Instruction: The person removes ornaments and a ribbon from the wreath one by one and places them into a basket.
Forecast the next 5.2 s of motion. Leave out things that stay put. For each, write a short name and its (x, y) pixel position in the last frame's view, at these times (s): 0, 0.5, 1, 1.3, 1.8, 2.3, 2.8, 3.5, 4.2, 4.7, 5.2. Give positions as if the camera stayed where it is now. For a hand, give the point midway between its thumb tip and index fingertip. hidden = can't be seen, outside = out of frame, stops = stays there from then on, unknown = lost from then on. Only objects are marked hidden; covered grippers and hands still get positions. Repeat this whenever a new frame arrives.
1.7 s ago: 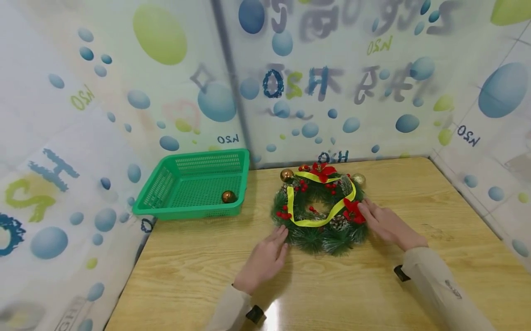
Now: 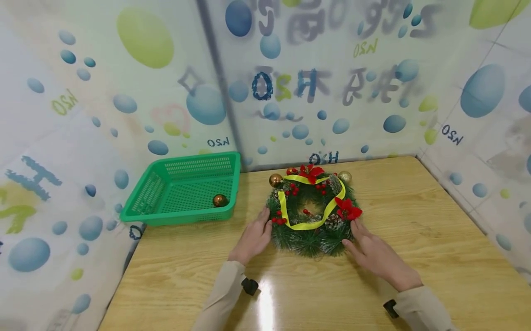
large shiny copper bauble: (275, 180) (274, 182) (271, 186) (269, 188) (266, 193) (265, 196) (265, 198) (265, 201) (265, 201) (265, 202) (265, 209)
small orange-gold bauble: (292, 172) (290, 172) (285, 175) (281, 177) (274, 180) (271, 183) (269, 184) (266, 187) (267, 187) (266, 188) (261, 193)
left hand: (266, 214) (266, 217) (267, 223) (268, 226) (271, 233) (275, 237) (277, 238) (279, 240) (268, 220) (269, 225) (271, 231)
right hand: (343, 232) (342, 230) (344, 225) (345, 221) (346, 214) (347, 208) (346, 203) (347, 199) (348, 225) (347, 223) (349, 218)

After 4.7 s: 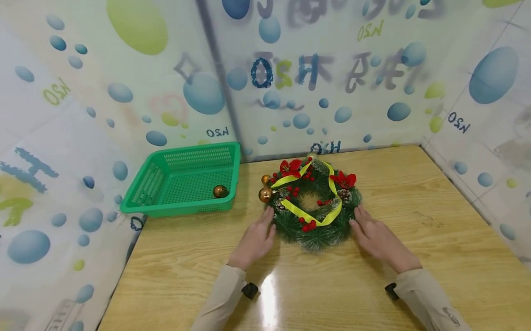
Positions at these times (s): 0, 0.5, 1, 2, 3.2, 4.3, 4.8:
large shiny copper bauble: (265, 194) (266, 200) (267, 207) (273, 214) (279, 222) stops
small orange-gold bauble: (266, 179) (262, 185) (260, 190) (259, 199) (260, 208) (260, 211) (261, 212)
left hand: (270, 217) (272, 223) (276, 228) (284, 237) (292, 245) (265, 225) (271, 225)
right hand: (349, 214) (351, 209) (351, 202) (350, 192) (351, 188) (353, 200) (354, 203)

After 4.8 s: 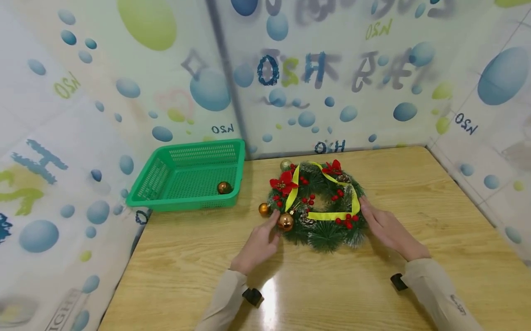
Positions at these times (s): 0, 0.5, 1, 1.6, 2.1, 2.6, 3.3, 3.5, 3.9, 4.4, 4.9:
large shiny copper bauble: (285, 222) (288, 224) (289, 224) (289, 219) (294, 216) (299, 212) (288, 215) (283, 213) (270, 202) (256, 195) (230, 190)
left hand: (275, 223) (277, 225) (279, 224) (286, 220) (291, 217) (297, 211) (285, 215) (280, 213) (267, 204) (252, 196) (227, 190)

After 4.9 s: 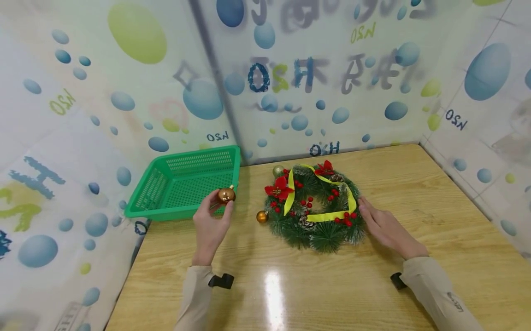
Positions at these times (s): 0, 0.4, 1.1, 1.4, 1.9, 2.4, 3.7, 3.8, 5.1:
large shiny copper bauble: (226, 196) (208, 193) (194, 187) (191, 186) (186, 183) (184, 182) (208, 184) stops
left hand: (222, 196) (205, 193) (191, 187) (187, 186) (183, 183) (180, 182) (209, 181) (210, 182) (256, 205)

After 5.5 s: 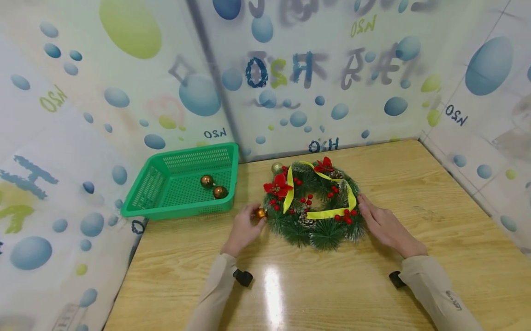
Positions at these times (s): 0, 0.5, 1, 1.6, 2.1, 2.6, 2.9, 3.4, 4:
small orange-gold bauble: (261, 213) (261, 213) (261, 210) (258, 202) (243, 194) (225, 187) (210, 185) (194, 183) (184, 180)
left hand: (259, 212) (258, 214) (259, 213) (255, 203) (240, 195) (222, 188) (207, 186) (190, 182) (179, 180)

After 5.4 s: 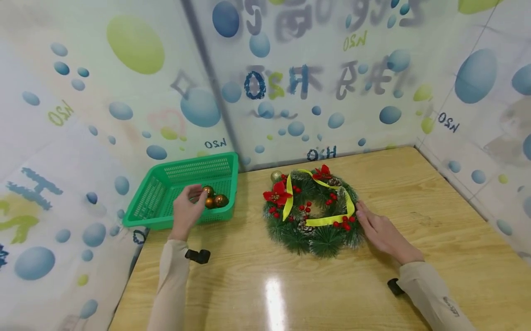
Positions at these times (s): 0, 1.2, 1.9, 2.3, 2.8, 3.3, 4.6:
left hand: (200, 189) (259, 199) (263, 204) (262, 211) (262, 224) (264, 233) (260, 219)
right hand: (353, 208) (353, 208) (353, 206) (351, 202) (350, 195) (349, 190) (361, 213)

